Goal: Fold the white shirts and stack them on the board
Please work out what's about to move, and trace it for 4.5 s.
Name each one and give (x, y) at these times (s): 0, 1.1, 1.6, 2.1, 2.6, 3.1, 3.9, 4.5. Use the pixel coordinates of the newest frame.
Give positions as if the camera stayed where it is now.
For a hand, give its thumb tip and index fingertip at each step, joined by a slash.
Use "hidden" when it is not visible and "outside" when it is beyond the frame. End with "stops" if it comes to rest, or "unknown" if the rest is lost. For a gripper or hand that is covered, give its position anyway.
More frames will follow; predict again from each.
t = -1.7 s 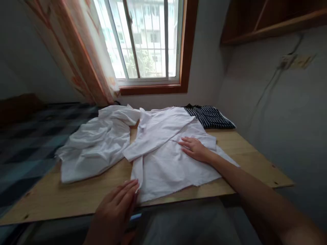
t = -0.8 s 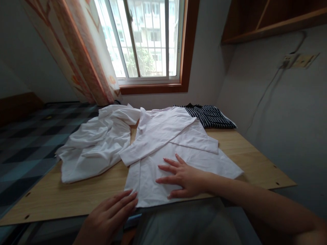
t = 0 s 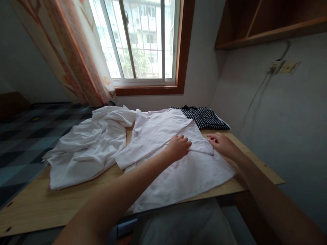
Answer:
white long-sleeved shirt: (163, 150) (169, 154) stops
left hand: (187, 152)/(187, 149) (170, 129)/(169, 129) (161, 129)/(160, 128) unknown
right hand: (208, 140)/(205, 137) (214, 158)/(212, 159) (206, 172)/(195, 166) (210, 176)/(206, 171) (210, 184)/(206, 180) (196, 144)/(193, 140) (187, 125)/(186, 125) (185, 128)/(182, 126)

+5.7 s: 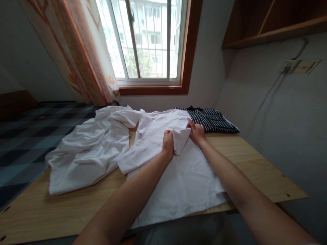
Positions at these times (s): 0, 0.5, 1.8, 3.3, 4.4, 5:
white long-sleeved shirt: (174, 159) (173, 159) (168, 150) (169, 150) (167, 156) (167, 156)
left hand: (172, 132)/(173, 134) (172, 132)/(173, 133) (203, 158)/(201, 148) (193, 163)/(194, 161) (140, 133)/(140, 136) (140, 130)/(142, 131)
right hand: (190, 129)/(189, 120) (194, 129)/(192, 128) stops

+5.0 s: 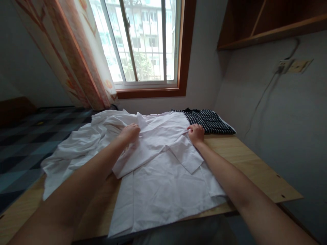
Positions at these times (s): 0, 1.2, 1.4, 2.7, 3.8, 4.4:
white long-sleeved shirt: (163, 159) (164, 157) (165, 157) (168, 164) stops
left hand: (137, 134)/(138, 135) (144, 126)/(144, 127) (143, 127)/(143, 128) (176, 149)/(175, 141) (165, 166)/(167, 155) (156, 152)/(158, 144)
right hand: (192, 130)/(188, 130) (199, 149)/(197, 149) (202, 149)/(197, 147) (188, 157)/(185, 149) (190, 166)/(183, 157) (185, 143)/(183, 133)

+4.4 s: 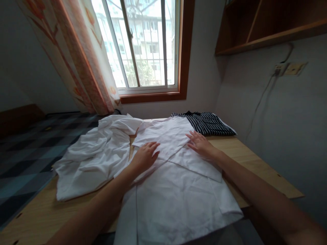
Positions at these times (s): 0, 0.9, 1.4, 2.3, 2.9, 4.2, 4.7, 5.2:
white long-sleeved shirt: (170, 167) (169, 167) (169, 167) (167, 176) (168, 182) (169, 174) (170, 169) (170, 163)
left hand: (159, 153)/(161, 146) (154, 159)/(155, 149) (135, 163)/(131, 162) (139, 162)/(147, 152) (138, 163)/(138, 159) (135, 192)/(132, 183) (129, 185)/(124, 180) (130, 184)/(132, 178)
right hand: (187, 145)/(185, 136) (183, 142)/(181, 136) (188, 140)/(183, 137) (158, 160)/(142, 149) (150, 171)/(141, 168) (145, 175)/(137, 173) (141, 190)/(135, 186) (146, 183)/(144, 177)

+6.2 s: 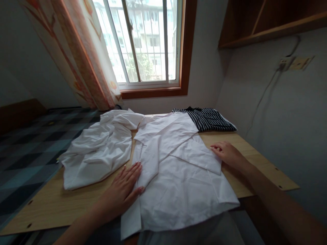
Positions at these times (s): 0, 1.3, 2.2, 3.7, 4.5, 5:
white long-sleeved shirt: (171, 161) (170, 156) stops
left hand: (142, 187)/(145, 168) (193, 156)/(202, 143) (193, 156)/(201, 143) (199, 162)/(205, 151) (200, 165)/(207, 152) (205, 173)/(205, 156)
right hand: (211, 148)/(210, 149) (208, 149)/(208, 142) (199, 157)/(206, 154) (209, 144)/(211, 148) (209, 145)/(211, 149) (206, 147)/(201, 144)

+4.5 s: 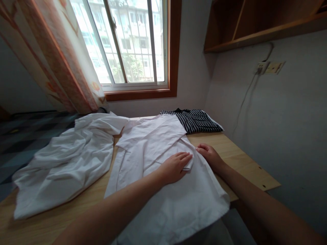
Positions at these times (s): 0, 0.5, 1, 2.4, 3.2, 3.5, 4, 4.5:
white long-sleeved shirt: (156, 163) (155, 162) (155, 162) (154, 170) (153, 170) (152, 170) (152, 171) (152, 174)
left hand: (187, 171)/(195, 157) (192, 181)/(193, 161) (192, 178)/(184, 178) (125, 183)/(127, 182) (130, 150)/(131, 150) (107, 142)/(116, 147) (120, 160)/(122, 150) (130, 162)/(133, 146)
right hand: (196, 149)/(199, 153) (194, 151)/(189, 149) (188, 162)/(184, 151) (146, 182)/(141, 175) (149, 155)/(151, 154) (149, 164)/(146, 157) (135, 179)/(136, 157) (145, 161)/(139, 160)

